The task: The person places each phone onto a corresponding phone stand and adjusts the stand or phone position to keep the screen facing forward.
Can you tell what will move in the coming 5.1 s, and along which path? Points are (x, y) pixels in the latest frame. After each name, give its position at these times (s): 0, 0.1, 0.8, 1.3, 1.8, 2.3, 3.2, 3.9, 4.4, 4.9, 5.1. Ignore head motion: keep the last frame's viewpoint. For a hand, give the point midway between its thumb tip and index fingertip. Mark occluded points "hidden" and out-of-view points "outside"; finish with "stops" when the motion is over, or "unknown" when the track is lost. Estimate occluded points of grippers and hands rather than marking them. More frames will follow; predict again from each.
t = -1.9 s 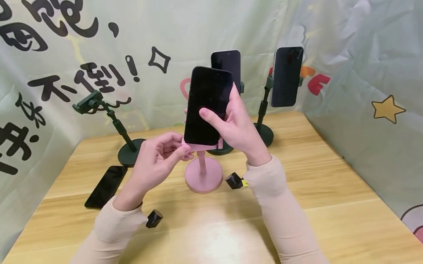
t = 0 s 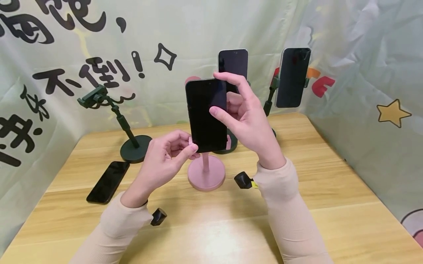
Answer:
black smartphone: (208, 116) (209, 116) (210, 124) (210, 130) (210, 132) (211, 133) (210, 135) (207, 136) (207, 136) (196, 131) (193, 127)
pink phone stand: (206, 164) (209, 165) (213, 165) (212, 163) (213, 162) (216, 154) (222, 159) (219, 166) (217, 167) (202, 164) (198, 161)
left hand: (199, 147) (200, 147) (200, 147) (199, 147) (199, 146) (199, 146) (199, 146) (197, 146) (196, 147) (186, 144) (182, 142)
right hand: (216, 92) (217, 93) (219, 105) (218, 112) (219, 116) (220, 117) (220, 119) (222, 131) unknown

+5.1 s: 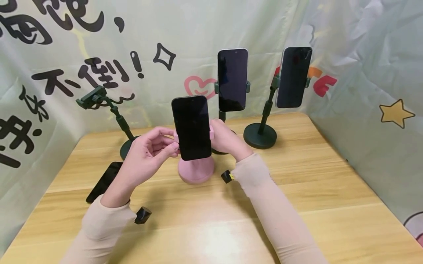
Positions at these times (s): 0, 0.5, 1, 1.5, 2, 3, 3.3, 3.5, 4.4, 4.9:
black smartphone: (192, 128) (185, 114) (180, 106) (178, 102) stops
pink phone stand: (196, 165) (184, 152) (178, 142) (175, 140) (174, 139) (170, 137) stops
left hand: (181, 143) (172, 148) (174, 153) (174, 153) (172, 152) (161, 152) (151, 150) (141, 150) (116, 150) (121, 150)
right hand: (205, 136) (197, 124) (193, 118) (190, 117) (189, 114) (184, 131) (175, 136) (169, 137) (133, 122) (123, 117)

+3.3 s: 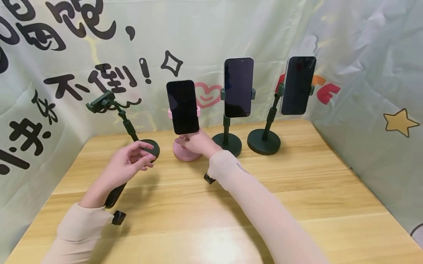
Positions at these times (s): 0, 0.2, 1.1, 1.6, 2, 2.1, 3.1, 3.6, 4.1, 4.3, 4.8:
dark green phone stand: (130, 128) (130, 128) (130, 128) (130, 128) (128, 125) (128, 124) (134, 126) (134, 134) (139, 144) (142, 146) (155, 156)
left hand: (157, 154) (147, 153) (122, 153) (127, 154) (128, 154) (128, 155) (136, 157) (137, 159) (142, 164) (146, 166) (157, 172)
right hand: (180, 141) (174, 141) (140, 126) (130, 120) (127, 121) (127, 121) (133, 128) (132, 137) (136, 146) (140, 150) (152, 156)

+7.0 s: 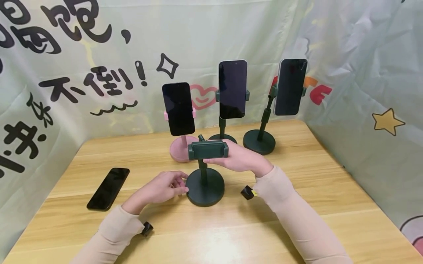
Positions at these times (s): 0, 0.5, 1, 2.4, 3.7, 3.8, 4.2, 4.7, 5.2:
left hand: (191, 185) (191, 186) (192, 187) (190, 187) (142, 183) (135, 184) (114, 189) (104, 199) (109, 201)
right hand: (205, 158) (205, 159) (206, 160) (208, 164) (154, 201) (148, 198) (130, 186) (124, 181) (122, 179)

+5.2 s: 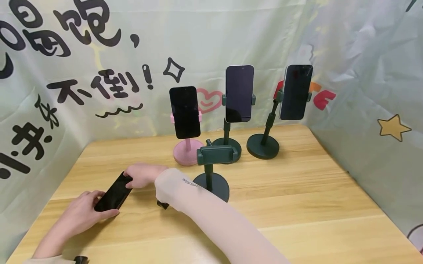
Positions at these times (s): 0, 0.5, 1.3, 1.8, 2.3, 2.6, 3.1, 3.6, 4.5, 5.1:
black smartphone: (114, 194) (128, 198) (132, 192) (136, 189) (145, 190) (149, 191) (155, 194) (155, 197) (158, 197) (154, 194)
left hand: (113, 203) (125, 206) (116, 198) (118, 195) (128, 194) (132, 195) (138, 194) (136, 185) (125, 172) (130, 171)
right hand: (126, 182) (131, 184) (141, 186) (150, 189) (151, 193) (151, 194) (155, 196) (156, 193) (158, 194) (154, 194)

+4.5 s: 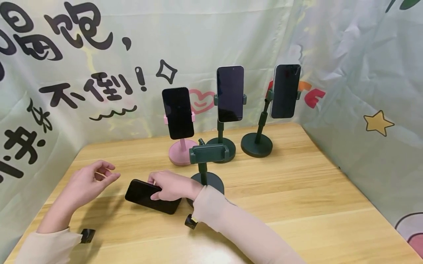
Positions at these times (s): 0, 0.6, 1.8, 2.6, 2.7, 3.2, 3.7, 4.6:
black smartphone: (153, 197) (147, 193) (148, 171) (177, 139) (179, 138) (199, 124) (209, 117) (219, 117)
right hand: (153, 194) (149, 194) (156, 175) (183, 137) (186, 133) (203, 116) (215, 107) (225, 105)

